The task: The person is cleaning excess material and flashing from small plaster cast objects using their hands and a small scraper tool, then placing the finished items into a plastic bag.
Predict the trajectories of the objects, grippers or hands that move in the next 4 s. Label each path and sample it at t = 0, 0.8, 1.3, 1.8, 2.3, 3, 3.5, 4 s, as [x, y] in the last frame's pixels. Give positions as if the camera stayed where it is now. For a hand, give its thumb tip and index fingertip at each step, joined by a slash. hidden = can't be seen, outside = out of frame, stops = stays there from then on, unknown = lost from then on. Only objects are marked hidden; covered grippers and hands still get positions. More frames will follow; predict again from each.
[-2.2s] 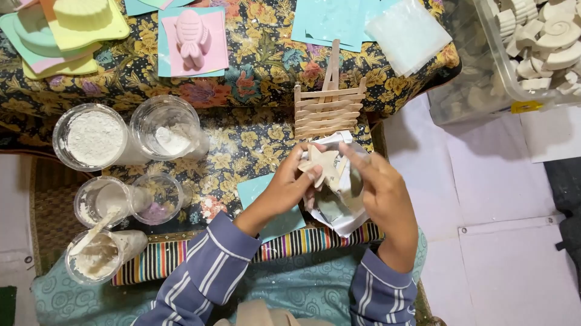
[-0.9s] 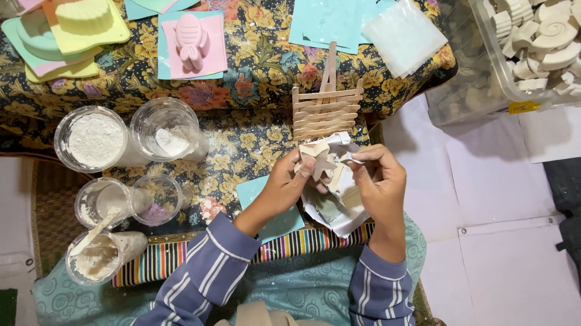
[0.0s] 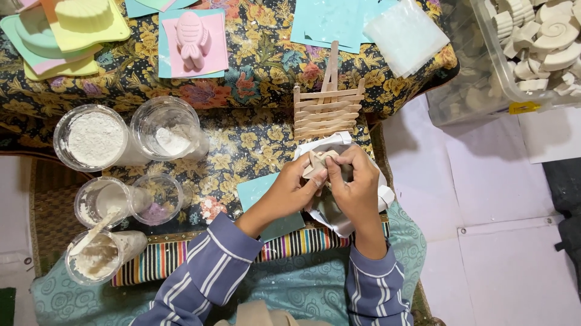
white plaster starfish: [319, 165] [320, 165] [324, 170] [328, 168] [327, 170] stops
small flat gray scraper: [344, 168] [348, 166] [361, 150] [365, 163] [365, 155] [357, 172] [352, 170] [359, 162]
left hand: [325, 171]/[322, 178] [324, 170]/[326, 172] [323, 175]/[321, 159] [320, 174]/[322, 160] [319, 170]/[327, 168] [326, 173]/[323, 182] stops
right hand: [328, 156]/[338, 164] [334, 151]/[338, 163] [363, 146]/[360, 137] [354, 160]/[352, 155] [365, 154]/[360, 136] [340, 164]/[344, 168] [341, 163]/[343, 168] [362, 155]/[347, 149]

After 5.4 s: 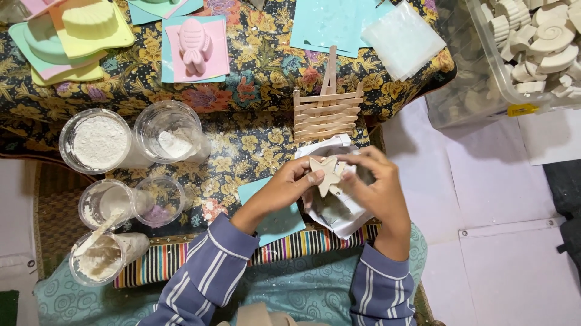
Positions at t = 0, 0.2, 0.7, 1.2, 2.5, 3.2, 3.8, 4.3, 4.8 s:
white plaster starfish: [328, 173] [325, 165] [340, 160] [337, 158] [322, 169] [325, 177] [329, 173] [330, 166] [317, 149]
small flat gray scraper: hidden hidden [298, 157] [298, 157] [294, 164] [299, 165] [303, 166] [296, 161] [330, 160]
left hand: [320, 173]/[329, 168] [326, 175]/[324, 150] [306, 150]/[313, 154] [311, 155]/[310, 134] [313, 154]/[317, 157] [328, 175]/[328, 159] [321, 170]/[322, 157] [302, 150]/[310, 154] [302, 149]/[312, 135]
right hand: [340, 172]/[337, 159] [326, 177]/[328, 158] [350, 158]/[347, 157] [341, 165]/[343, 159] [326, 181]/[328, 167] [325, 191]/[325, 175] [339, 180]/[336, 166] [336, 176]/[338, 159] [317, 178]/[327, 151]

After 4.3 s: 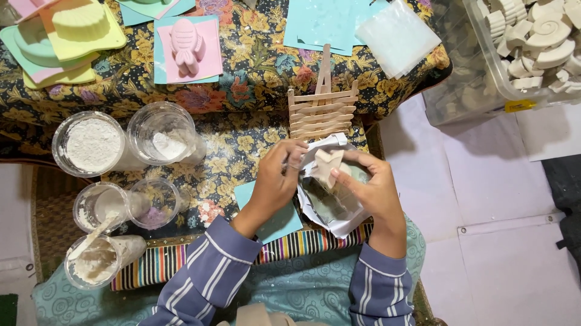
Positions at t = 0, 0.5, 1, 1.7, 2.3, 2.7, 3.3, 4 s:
white plaster starfish: [327, 166] [313, 149] [316, 158] [324, 173] [323, 175] [325, 172] [326, 175] [321, 177]
small flat gray scraper: [292, 161] [327, 160] [361, 159] [364, 176] [363, 172] [372, 164] [360, 176] [370, 172]
left hand: [298, 150]/[307, 154] [299, 149]/[309, 135] [310, 164]/[315, 148] [313, 173]/[327, 157] [313, 176]/[327, 158] [320, 177]/[323, 149] [317, 173]/[325, 160] [311, 165]/[325, 145]
right hand: [333, 175]/[335, 159] [314, 178]/[324, 151] [355, 158]/[356, 158] [346, 168]/[350, 172] [354, 170]/[360, 171] [360, 162]/[365, 154] [339, 173]/[352, 172] [350, 170]/[361, 169]

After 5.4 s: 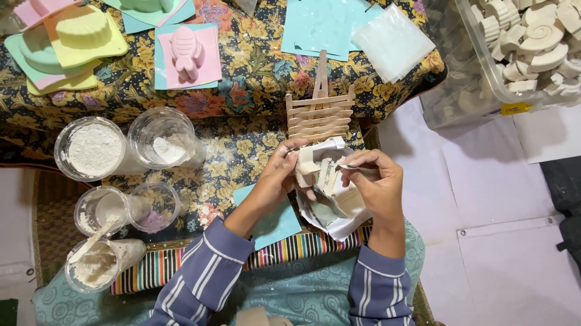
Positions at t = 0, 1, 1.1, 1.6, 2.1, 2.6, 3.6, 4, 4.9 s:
white plaster starfish: [307, 168] [318, 180] [317, 181] [319, 185] [320, 182] [321, 183] [319, 180] [319, 182] [315, 178]
small flat gray scraper: [360, 169] [360, 174] [350, 177] [353, 178] [358, 170] [359, 169] [356, 166] [359, 180] [358, 178]
left hand: [291, 151]/[305, 141] [317, 198]/[321, 162] [316, 197]/[317, 168] [318, 200]/[316, 167] [318, 197]/[320, 172] [319, 196]/[321, 172] [319, 199]/[322, 174] [319, 201]/[321, 176] [320, 185]/[319, 168]
right hand: [343, 168]/[354, 169] [340, 174]/[351, 172] [331, 177]/[343, 176] [328, 179]/[340, 176] [336, 168]/[342, 166] [338, 163]/[341, 162] [336, 162]/[339, 159] [338, 180]/[342, 177] [331, 179]/[338, 174]

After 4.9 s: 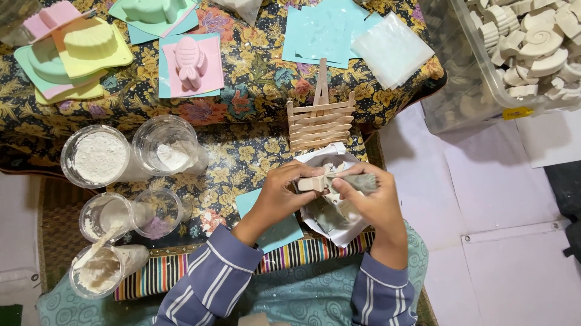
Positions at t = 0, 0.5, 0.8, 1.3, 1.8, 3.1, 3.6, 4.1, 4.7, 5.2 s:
white plaster starfish: [315, 184] [317, 185] [318, 184] [317, 182] [316, 180] [316, 181] [316, 179] [314, 179] [313, 182] [305, 170]
small flat gray scraper: [358, 183] [357, 184] [364, 175] [365, 176] [366, 178] [348, 173] [355, 170] [365, 175] [352, 176] [367, 178]
left hand: [321, 190]/[319, 173] [321, 192]/[320, 176] [321, 191]/[320, 177] [321, 189]/[319, 173] [319, 188]/[319, 172] [319, 185]/[318, 168] [320, 186]/[321, 169] [319, 183]/[317, 168] [323, 186]/[322, 169] [312, 173]/[308, 153]
right hand: [331, 184]/[338, 179] [333, 180]/[337, 175] [343, 168]/[346, 166] [342, 169]/[346, 167] [337, 173]/[344, 172] [327, 165]/[327, 165] [334, 162]/[336, 162] [340, 165]/[340, 165] [326, 169]/[330, 170] [339, 172]/[342, 169]

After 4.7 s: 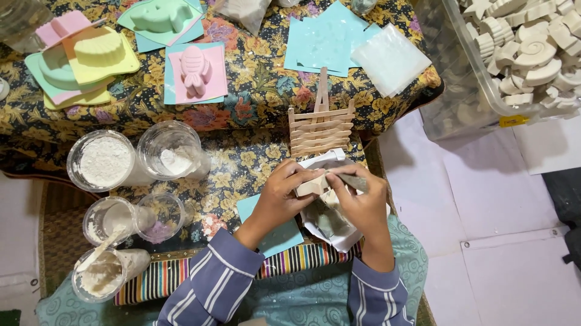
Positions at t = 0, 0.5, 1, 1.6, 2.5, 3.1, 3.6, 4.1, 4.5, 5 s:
white plaster starfish: [313, 187] [305, 175] [312, 182] [313, 183] [314, 183] [313, 184] [313, 184] [309, 176] [311, 185] [312, 184]
small flat gray scraper: [351, 181] [365, 183] [340, 180] [341, 176] [342, 177] [343, 178] [351, 177] [362, 182] [336, 180] [336, 177]
left hand: [323, 190]/[322, 174] [312, 178]/[309, 158] [317, 188]/[316, 168] [317, 189]/[317, 169] [319, 187]/[318, 170] [318, 189]/[318, 171] [319, 188]/[317, 172] [315, 182]/[310, 164] [324, 192]/[315, 171] [322, 189]/[312, 171]
right hand: [325, 174]/[330, 175] [338, 177]/[341, 174] [321, 177]/[324, 172] [326, 170]/[325, 166] [326, 171]/[327, 168] [326, 170]/[326, 169] [327, 172]/[328, 168] [333, 175]/[335, 170] [320, 175]/[320, 171] [318, 172]/[318, 168]

